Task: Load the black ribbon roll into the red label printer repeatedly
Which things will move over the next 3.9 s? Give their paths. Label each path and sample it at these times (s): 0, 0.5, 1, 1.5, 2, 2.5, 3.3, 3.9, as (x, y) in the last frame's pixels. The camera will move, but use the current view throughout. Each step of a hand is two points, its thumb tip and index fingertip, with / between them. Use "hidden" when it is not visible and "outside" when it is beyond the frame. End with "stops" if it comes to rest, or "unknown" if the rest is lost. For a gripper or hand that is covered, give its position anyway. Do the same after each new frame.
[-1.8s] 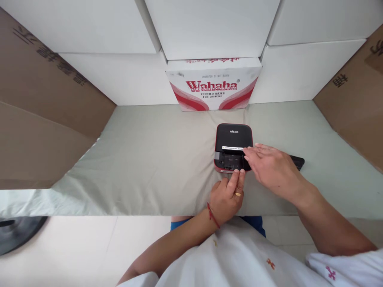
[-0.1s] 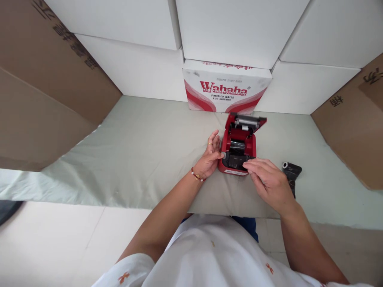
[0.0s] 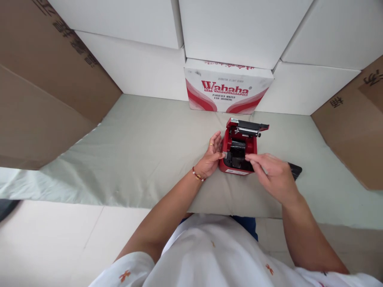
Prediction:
black ribbon roll: (238, 146) (237, 146) (283, 155) (265, 172) stops
black ribbon roll: (295, 171) (295, 171) (295, 171) (290, 170) (320, 194) (243, 141) (237, 146) (237, 146)
left hand: (227, 154)/(220, 132) (216, 138)/(211, 144) (210, 133)/(209, 139) (214, 137)/(209, 139) (218, 141)/(213, 146) (221, 149)/(222, 145) (246, 174)/(251, 162) (245, 180)/(251, 165)
right hand: (253, 160)/(243, 157) (243, 146)/(239, 144) (280, 155)/(282, 151) (289, 168)/(287, 160) (321, 197)/(307, 182) (245, 144)/(242, 134) (277, 116)/(275, 109) (262, 145)/(250, 138)

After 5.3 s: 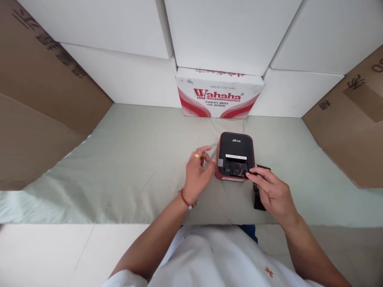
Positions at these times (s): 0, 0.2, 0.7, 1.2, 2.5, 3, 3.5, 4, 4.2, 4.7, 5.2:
black ribbon roll: (262, 174) (262, 174) (262, 174) (262, 174) (262, 174) (256, 176) (245, 157) (235, 148) (236, 147) (233, 151) (233, 151)
black ribbon roll: (233, 154) (233, 154) (233, 154) (233, 154) (282, 170) stops
left hand: (214, 162)/(213, 151) (217, 160)/(215, 139) (223, 161)/(213, 136) (223, 161)/(220, 144) (219, 154)/(217, 149) (219, 154)/(217, 150) (219, 154)/(217, 151) (218, 154)/(216, 152) (225, 168)/(229, 162) (237, 181)/(244, 174) (234, 177)/(240, 175)
right hand: (260, 180)/(244, 177) (260, 180)/(244, 177) (259, 180)/(244, 176) (248, 150)/(238, 151) (276, 169)/(274, 163) (260, 172)/(255, 166) (249, 158)/(246, 151) (239, 150)/(235, 142) (237, 149)/(233, 141) (266, 122)/(265, 114) (255, 162)/(245, 157)

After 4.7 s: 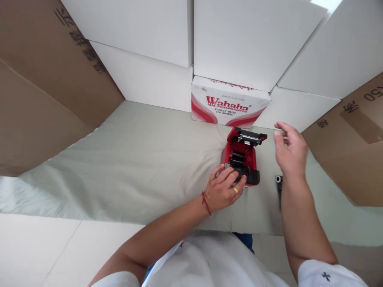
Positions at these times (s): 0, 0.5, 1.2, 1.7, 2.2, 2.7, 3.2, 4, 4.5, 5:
black ribbon roll: (238, 158) (238, 158) (238, 158) (238, 158) (238, 158) (238, 158) (236, 160) (279, 186) (258, 192) (258, 192)
black ribbon roll: (279, 183) (279, 183) (279, 183) (279, 183) (279, 183) (279, 183) (279, 183) (279, 183) (283, 182) (289, 201)
left hand: (241, 188)/(249, 181) (239, 183)/(245, 181) (239, 185)/(245, 182) (224, 166)/(222, 154) (227, 168)/(219, 142) (227, 168)/(224, 149) stops
right hand: (273, 132)/(271, 125) (260, 169)/(250, 164) (255, 175)/(240, 162) (255, 184)/(240, 174) (253, 194)/(240, 186) (248, 166)/(240, 163) (240, 158)/(238, 154) (274, 183)/(274, 180) (286, 178)/(280, 175) (297, 204)/(287, 194)

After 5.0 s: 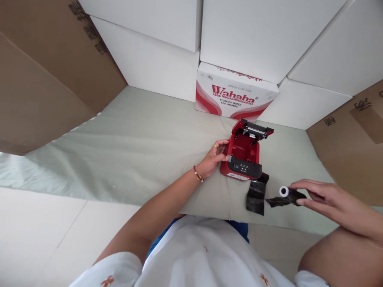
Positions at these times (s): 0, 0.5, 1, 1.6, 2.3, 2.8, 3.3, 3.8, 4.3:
black ribbon roll: (290, 194) (249, 150) (244, 148) (243, 152) (243, 152) hidden hidden hidden hidden
left hand: (229, 159)/(228, 143) (229, 159)/(228, 144) (229, 157)/(228, 143) (253, 179)/(255, 163) (250, 194)/(249, 172) (250, 197)/(251, 176) (252, 196)/(251, 176) (227, 156)/(224, 133) (231, 159)/(227, 131)
right hand: (296, 198)/(287, 188) (252, 152)/(248, 145) (245, 147)/(241, 141) (275, 131)/(274, 125) (269, 146)/(253, 139) (262, 164)/(248, 166) (262, 163)/(249, 162) (261, 183)/(248, 175) (261, 179)/(250, 176)

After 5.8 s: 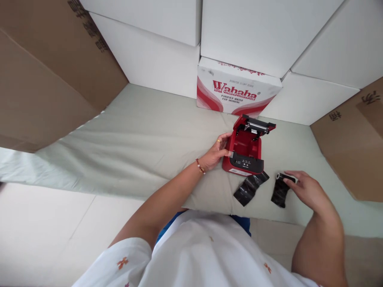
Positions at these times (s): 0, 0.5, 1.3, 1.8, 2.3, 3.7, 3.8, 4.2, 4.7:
black ribbon roll: (256, 181) (266, 180) (261, 155) (244, 146) stops
black ribbon roll: (286, 179) (296, 184) stops
left hand: (232, 155)/(233, 135) (233, 154)/(233, 136) (232, 154)/(232, 136) (232, 154)/(232, 136) (233, 153)/(232, 137) (248, 187)/(259, 176) (248, 187)/(259, 175) (251, 189)/(257, 178) (252, 187)/(254, 184)
right hand: (286, 179)/(285, 176) (266, 177)/(263, 172) (261, 157)/(259, 148) (246, 147)/(243, 142) (255, 171)/(248, 167) (275, 132)/(264, 131) (273, 141)/(263, 138) (261, 161)/(249, 149) (257, 160)/(254, 161)

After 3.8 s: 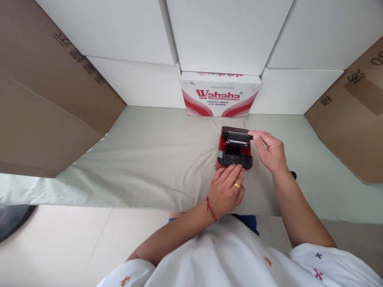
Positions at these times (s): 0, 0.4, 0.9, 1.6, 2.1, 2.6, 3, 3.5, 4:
black ribbon roll: (234, 148) (234, 148) (234, 148) (234, 148) (234, 148) (234, 145) (272, 162) (260, 178) (260, 178)
black ribbon roll: (293, 175) (293, 175) (293, 175) (293, 175) (293, 175) (293, 175) (293, 175) (288, 175) (290, 182)
left hand: (239, 184)/(248, 170) (243, 185)/(247, 174) (243, 183)/(246, 180) (222, 154)/(218, 130) (222, 154)/(221, 136) stops
right hand: (255, 136)/(247, 135) (248, 157)/(237, 147) (246, 156)/(244, 157) (250, 173)/(237, 167) (247, 148)/(238, 147) (237, 148)/(236, 143) (268, 165)/(271, 161) (295, 176)/(285, 170) (281, 173)/(276, 163)

